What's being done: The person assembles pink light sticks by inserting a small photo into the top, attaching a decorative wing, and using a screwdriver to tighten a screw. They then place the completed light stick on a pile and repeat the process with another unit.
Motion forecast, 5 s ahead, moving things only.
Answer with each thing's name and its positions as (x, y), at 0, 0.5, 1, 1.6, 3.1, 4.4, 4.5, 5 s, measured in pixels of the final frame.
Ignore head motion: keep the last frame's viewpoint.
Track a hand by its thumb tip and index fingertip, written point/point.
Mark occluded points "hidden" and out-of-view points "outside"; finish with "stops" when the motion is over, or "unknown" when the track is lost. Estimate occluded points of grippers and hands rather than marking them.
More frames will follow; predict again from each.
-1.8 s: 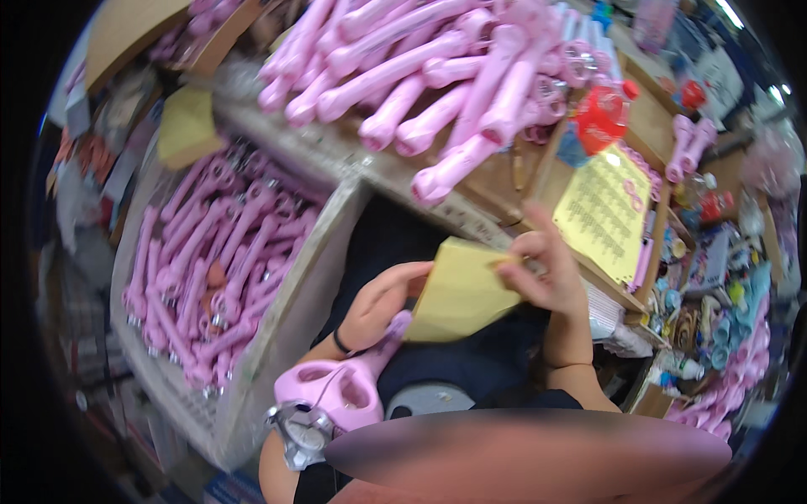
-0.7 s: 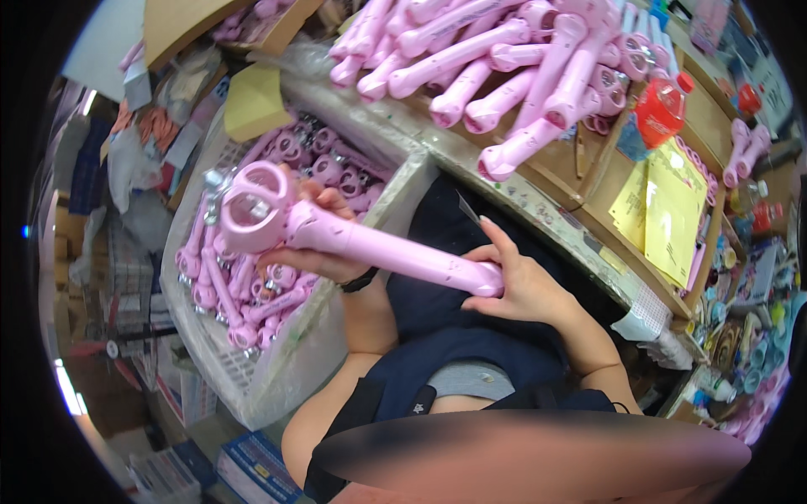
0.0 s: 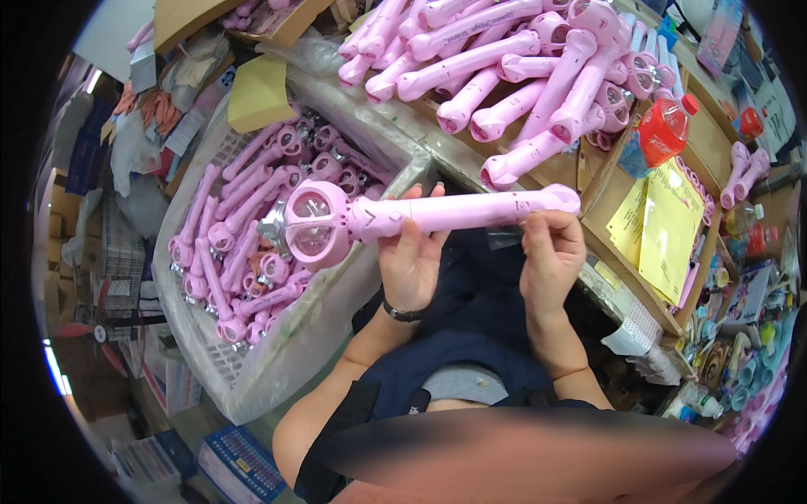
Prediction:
pink light stick with silver crown: (416, 215) (417, 228) (412, 228) (412, 229) (375, 219) (500, 170) (559, 170) (711, 135)
clear printed label sticker: (504, 236) (492, 215) (486, 215) (485, 219) (458, 237) (504, 262) (541, 280) hidden
left hand: (404, 224)/(395, 192) (416, 242)/(399, 204) (415, 240)/(398, 202) (415, 240)/(398, 203) (392, 240)/(374, 174) (514, 283)/(528, 226) (518, 301)/(548, 255) (461, 276)/(461, 266)
right hand: (532, 219)/(538, 219) (512, 210)/(518, 214) (508, 211)/(513, 212) (504, 213)/(511, 213) (515, 246)/(535, 206) (489, 298)/(504, 242) (526, 310)/(533, 260) (710, 142)/(701, 151)

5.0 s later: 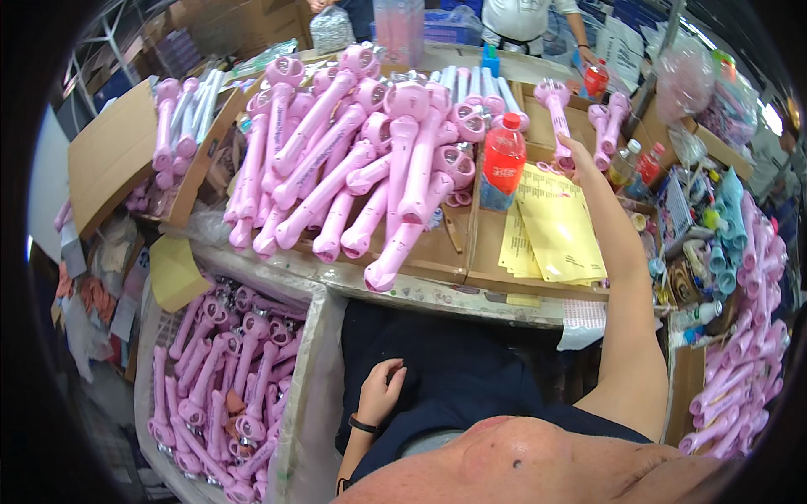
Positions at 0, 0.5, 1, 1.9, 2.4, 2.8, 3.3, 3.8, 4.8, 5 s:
yellow sticker sheet: (559, 232) (559, 232) (559, 232) (559, 232) (559, 232) (559, 232) (559, 232) (559, 232) (583, 184) (646, 213)
left hand: (403, 370)/(399, 362) (360, 375)/(354, 368) (360, 399)/(357, 406) (365, 360)/(361, 359) (366, 365)/(365, 365) (364, 393)/(363, 399) (370, 402)/(365, 406) (366, 347)/(348, 328) (370, 353)/(349, 331) (361, 359)/(359, 334)
right hand: (558, 130)/(555, 144) (562, 285)/(545, 279) (468, 291)/(470, 289) (494, 309)/(495, 303) (506, 319)/(511, 307) (451, 291)/(460, 282) (481, 317)/(488, 306) (472, 340)/(469, 334) (586, 199)/(586, 190) (659, 213)/(645, 169)

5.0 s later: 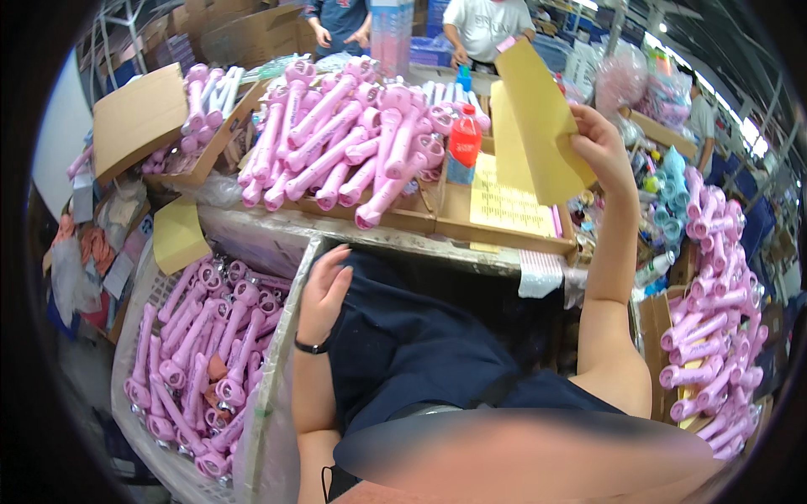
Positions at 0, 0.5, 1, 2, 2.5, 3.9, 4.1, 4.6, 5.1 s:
yellow sticker sheet: (540, 123) (343, 215) (301, 254) (322, 272) (311, 266) (367, 312) (366, 311) (362, 306) (357, 302)
left hand: (350, 271)/(350, 253) (372, 258)/(387, 242) (290, 299)/(291, 284) (302, 321)/(282, 298) (290, 311)/(271, 293) (368, 297)/(351, 268) (367, 295)/(348, 268) (356, 262)/(355, 263) (355, 267)/(353, 267)
right hand: (567, 142)/(552, 115) (444, 165)/(427, 148) (345, 227)/(332, 214) (365, 261)/(347, 232) (364, 258)/(352, 238) (371, 253)/(371, 255) (370, 255)/(369, 254) (375, 256)/(370, 244) (378, 267)/(368, 252)

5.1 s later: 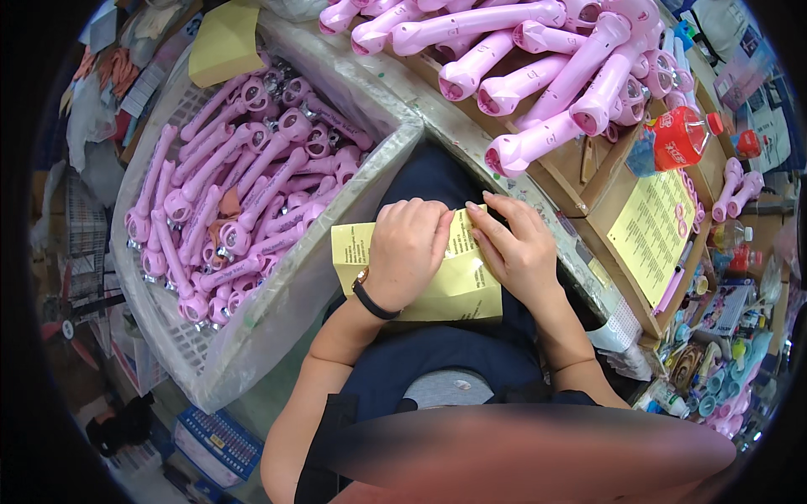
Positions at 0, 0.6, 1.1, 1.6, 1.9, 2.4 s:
yellow sticker sheet: (422, 271) (424, 275) (424, 276) (410, 261) (408, 234) (418, 230)
clear printed label sticker: hidden hidden hidden (528, 249) (565, 238) (571, 205)
left hand: (447, 216)/(443, 216) (447, 221)/(444, 222) (442, 217)/(446, 206) (435, 194)/(440, 191) (442, 164)/(444, 165) (486, 194)/(486, 170)
right hand: (478, 228)/(477, 205) (481, 236)/(470, 215) (475, 239)/(479, 229) (544, 245)/(553, 238) (607, 238)/(612, 231) (597, 190)/(594, 182)

